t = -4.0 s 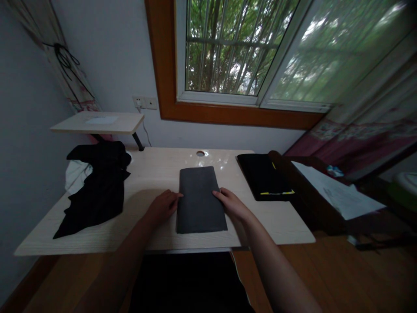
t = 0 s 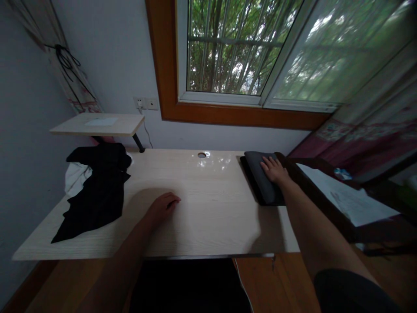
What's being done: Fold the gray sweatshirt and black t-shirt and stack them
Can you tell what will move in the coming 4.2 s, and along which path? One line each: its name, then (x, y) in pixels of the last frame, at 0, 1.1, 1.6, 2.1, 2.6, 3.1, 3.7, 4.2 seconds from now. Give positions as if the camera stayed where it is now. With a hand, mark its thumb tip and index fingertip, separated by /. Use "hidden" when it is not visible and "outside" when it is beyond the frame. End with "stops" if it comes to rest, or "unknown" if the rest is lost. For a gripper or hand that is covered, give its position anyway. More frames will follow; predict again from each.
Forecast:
left hand: (175, 202)/(180, 202) (175, 202)/(180, 202) (175, 202)/(180, 203) (175, 202)/(179, 203) (174, 203)/(179, 203) (173, 202)/(178, 201) (153, 192)/(157, 188) (150, 192)/(154, 188)
right hand: (261, 162)/(264, 158) (256, 174)/(258, 165) (263, 192)/(262, 181) (239, 202)/(232, 195) (226, 199)/(220, 194) stops

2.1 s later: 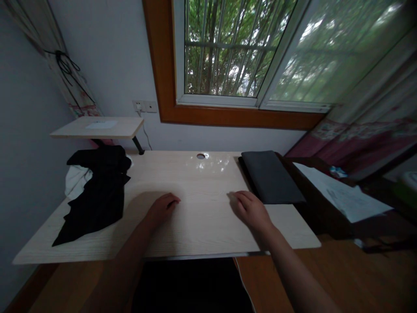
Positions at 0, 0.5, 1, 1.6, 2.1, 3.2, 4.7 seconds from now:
black Nike t-shirt: (100, 193) (100, 193) (100, 193) (100, 193) (100, 193) (100, 193) (136, 188)
left hand: (175, 203)/(179, 203) (174, 203)/(179, 203) (173, 202)/(179, 201) (153, 193)/(157, 189) (151, 194)/(154, 189) (151, 195)/(155, 192) (153, 180)/(148, 187)
right hand: (238, 201)/(231, 195) (226, 199)/(219, 194) stops

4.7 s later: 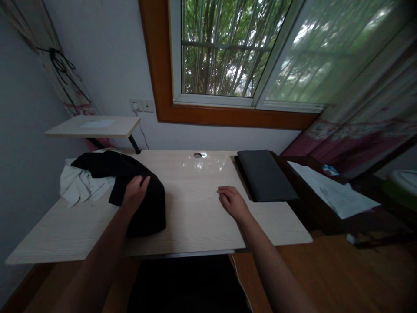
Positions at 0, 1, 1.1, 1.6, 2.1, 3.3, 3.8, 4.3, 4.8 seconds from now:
black Nike t-shirt: (132, 187) (180, 196) (181, 195) (185, 192) (183, 191) (197, 192) (199, 195) (198, 191) (194, 185)
left hand: (149, 179)/(144, 186) (170, 199)/(172, 187) (167, 198)/(168, 185) (156, 190)/(152, 173) (160, 194)/(160, 179) (166, 194)/(168, 192) (160, 194)/(164, 187) (163, 200)/(169, 196) (160, 192)/(163, 192)
right hand: (223, 196)/(217, 193) (219, 201)/(214, 199) (221, 198)/(217, 197) (228, 191)/(224, 189) (201, 183)/(197, 179) (218, 190)/(219, 193) (227, 187)/(231, 197) (205, 232)/(207, 226) (215, 209)/(215, 210)

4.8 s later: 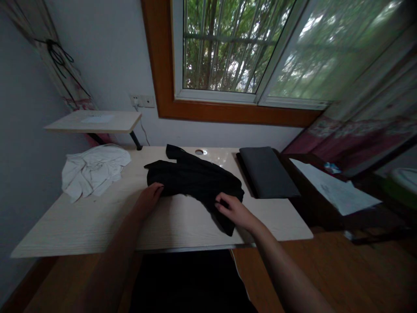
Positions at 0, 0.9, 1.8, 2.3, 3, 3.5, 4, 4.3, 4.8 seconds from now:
black Nike t-shirt: (197, 182) (195, 182) (183, 194) (186, 206) (186, 207) (184, 207) (184, 206) (189, 172) (188, 178)
left hand: (163, 188)/(165, 188) (166, 196)/(169, 192) (160, 191)/(167, 181) (166, 196)/(171, 190) (149, 188)/(155, 187) (139, 180)/(138, 178) (134, 187)/(136, 180) (137, 154)/(136, 142) (169, 212)/(170, 208)
right hand: (217, 205)/(217, 206) (231, 188)/(230, 190) (202, 196)/(203, 199) (197, 200)/(195, 202) (231, 173)/(231, 177) (237, 185)/(234, 175) (239, 178)/(237, 179) (231, 157)/(234, 144) (210, 211)/(210, 203)

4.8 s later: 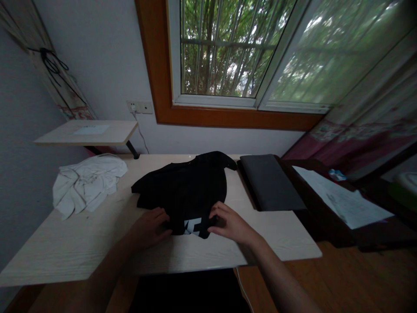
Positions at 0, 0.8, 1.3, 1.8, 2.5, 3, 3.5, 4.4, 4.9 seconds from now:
black Nike t-shirt: (186, 191) (186, 187) (185, 189) (184, 188) (193, 221) (177, 225) (171, 228) (177, 224) (176, 222)
left hand: (167, 229)/(168, 224) (148, 184)/(152, 181) (169, 207)/(168, 208) (160, 215)/(166, 209) (161, 211)/(167, 208) (145, 206)/(145, 208) (153, 202)/(153, 197) (160, 193)/(156, 183) (160, 188)/(157, 178)
right hand: (210, 230)/(210, 220) (228, 182)/(225, 181) (202, 215)/(201, 203) (222, 193)/(222, 192) (229, 196)/(226, 197) (212, 220)/(207, 216) (222, 196)/(224, 189) (239, 181)/(236, 177) (201, 192)/(200, 183)

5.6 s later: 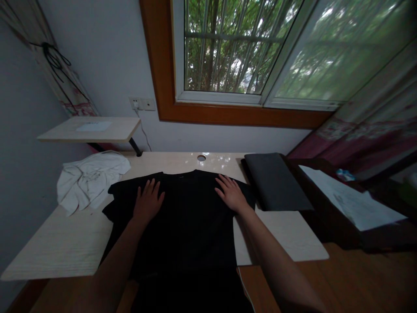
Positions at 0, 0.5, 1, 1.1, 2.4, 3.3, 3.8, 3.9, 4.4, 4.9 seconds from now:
left hand: (163, 193)/(159, 183) (142, 185)/(143, 178) unknown
right hand: (217, 189)/(216, 179) (222, 189)/(220, 180) (225, 189)/(222, 180) (225, 188)/(222, 180) (225, 188)/(223, 180) (191, 181)/(189, 175) (199, 185)/(197, 176) (202, 187)/(201, 177) (219, 186)/(218, 178) (220, 185)/(218, 178)

